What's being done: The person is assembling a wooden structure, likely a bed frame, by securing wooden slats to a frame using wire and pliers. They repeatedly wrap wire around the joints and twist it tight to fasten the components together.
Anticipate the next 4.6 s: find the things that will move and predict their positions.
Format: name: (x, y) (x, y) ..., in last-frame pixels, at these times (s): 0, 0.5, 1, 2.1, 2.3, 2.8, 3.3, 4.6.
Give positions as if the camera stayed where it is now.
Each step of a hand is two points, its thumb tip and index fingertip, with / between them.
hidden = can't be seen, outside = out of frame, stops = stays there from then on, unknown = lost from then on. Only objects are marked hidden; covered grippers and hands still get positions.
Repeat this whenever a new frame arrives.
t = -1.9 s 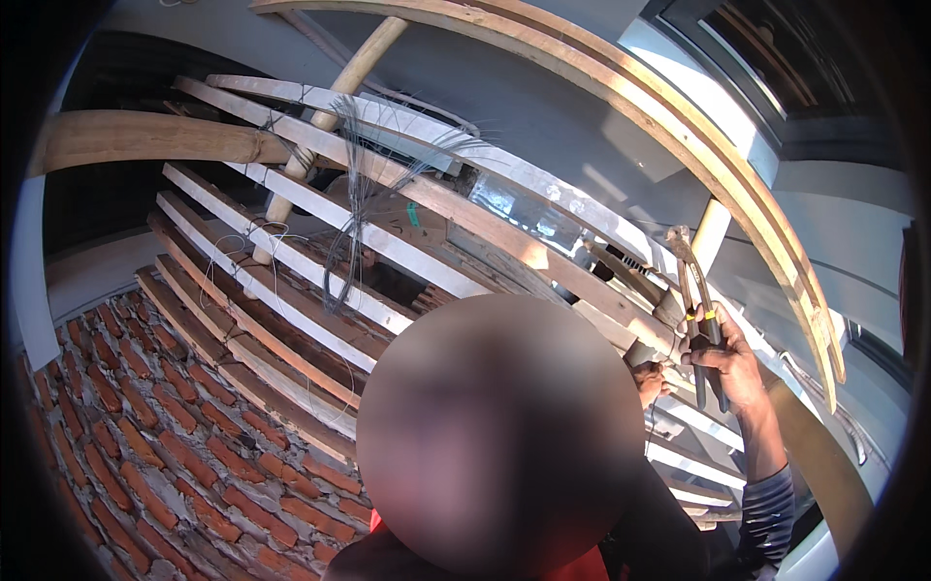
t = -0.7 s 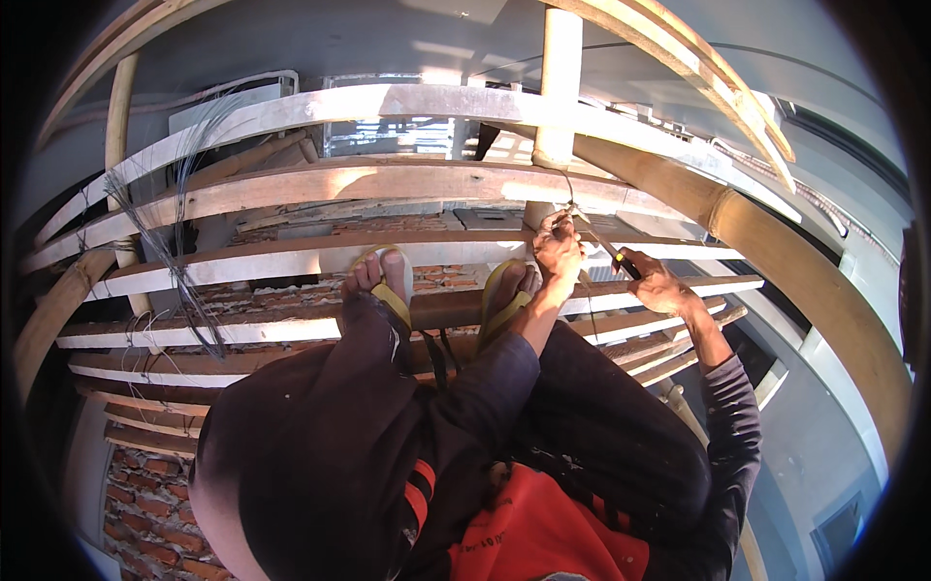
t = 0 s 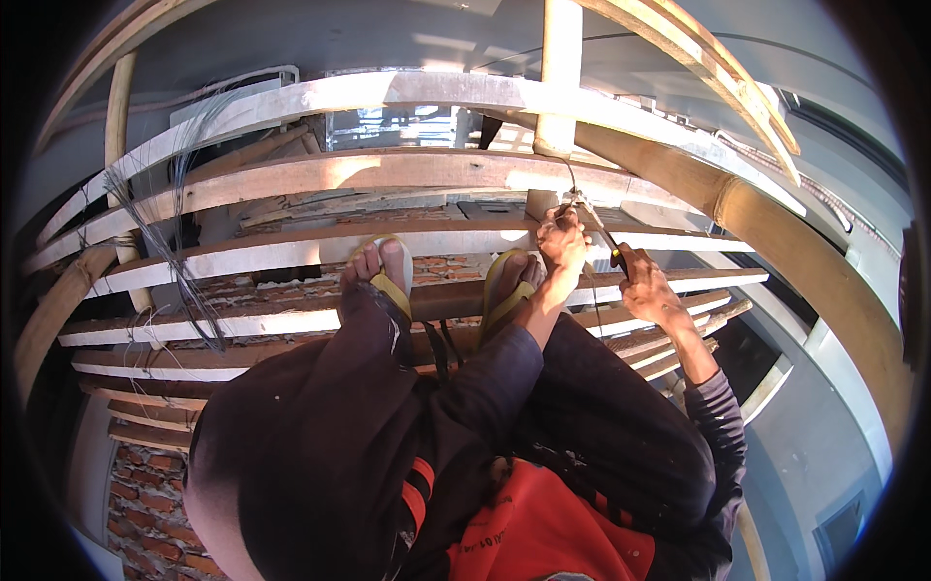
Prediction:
pliers with black and yellow handles: (612, 247) (609, 246) (605, 248) (614, 257) (621, 250) (625, 234) (619, 233) (635, 220)
left hand: (542, 217)/(565, 211) (555, 218)/(571, 213) (564, 216)/(572, 211) (611, 205)/(606, 221) (611, 202)/(611, 212) (613, 199)/(618, 214) (616, 219)/(617, 217) (618, 194)/(622, 205)
right hand: (625, 285)/(617, 253) (624, 288)/(624, 246) (624, 281)/(623, 259) (674, 279)/(661, 281) (630, 315)/(662, 253) (653, 265)/(650, 246) (647, 252)/(643, 238) (661, 256)/(669, 217)

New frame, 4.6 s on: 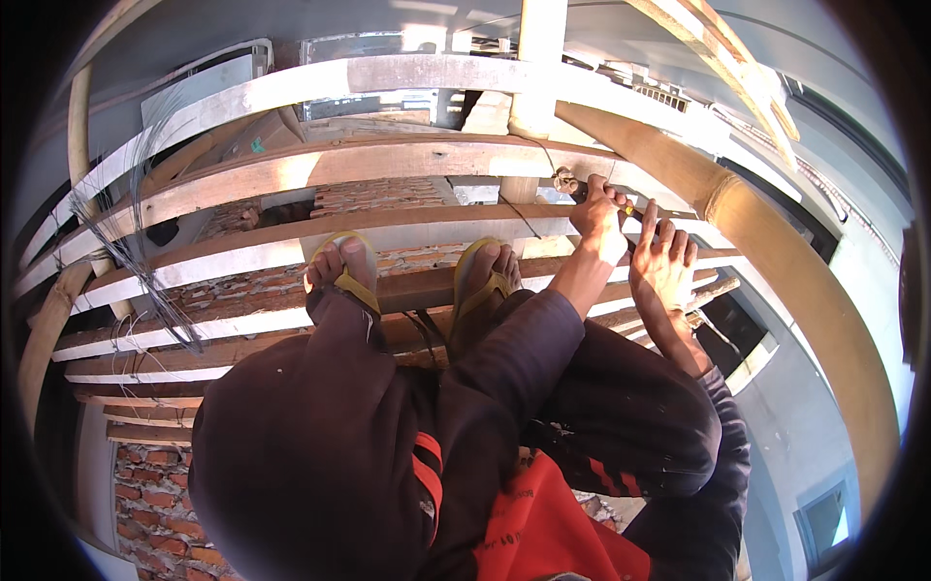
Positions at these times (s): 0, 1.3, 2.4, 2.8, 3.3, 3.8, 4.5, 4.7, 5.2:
pliers with black and yellow handles: (617, 205) (611, 204) (602, 225) (607, 216) (605, 222) (593, 223) (598, 221) (600, 214) (604, 216)
left hand: (599, 174)/(603, 187) (593, 180)/(596, 186) (596, 183)/(594, 197) (606, 181)/(608, 191) (612, 196)/(613, 201) (602, 195)/(601, 206) (596, 186)/(600, 202) (599, 184)/(607, 196) (602, 193)/(602, 207)
right hand: (644, 245)/(654, 204) (642, 232)/(638, 211) (602, 298)/(631, 240) (645, 257)/(641, 220) (638, 256)/(631, 227) (626, 272)/(636, 223) (625, 268)/(637, 216) (645, 251)/(643, 207) (638, 256)/(638, 215)

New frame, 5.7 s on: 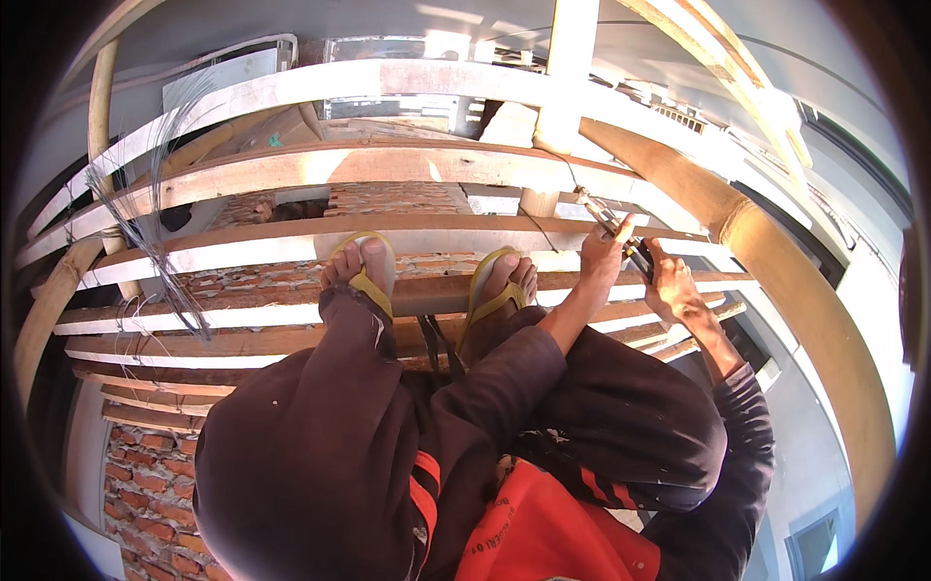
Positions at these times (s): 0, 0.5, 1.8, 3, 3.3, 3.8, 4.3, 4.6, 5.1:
left hand: (627, 218)/(628, 230) (612, 230)/(614, 238) (624, 203)/(626, 214) (608, 202)/(619, 213) (615, 197)/(614, 215) (619, 192)/(623, 212) (620, 194)/(628, 211) (626, 210)/(629, 221) (625, 211)/(623, 225)
right hand: (650, 274)/(649, 240) (648, 271)/(640, 242) (667, 262)/(667, 239) (652, 306)/(642, 290) (637, 300)/(641, 275) (653, 294)/(655, 281) (656, 287)/(673, 240) (627, 305)/(623, 313) (638, 297)/(632, 287)

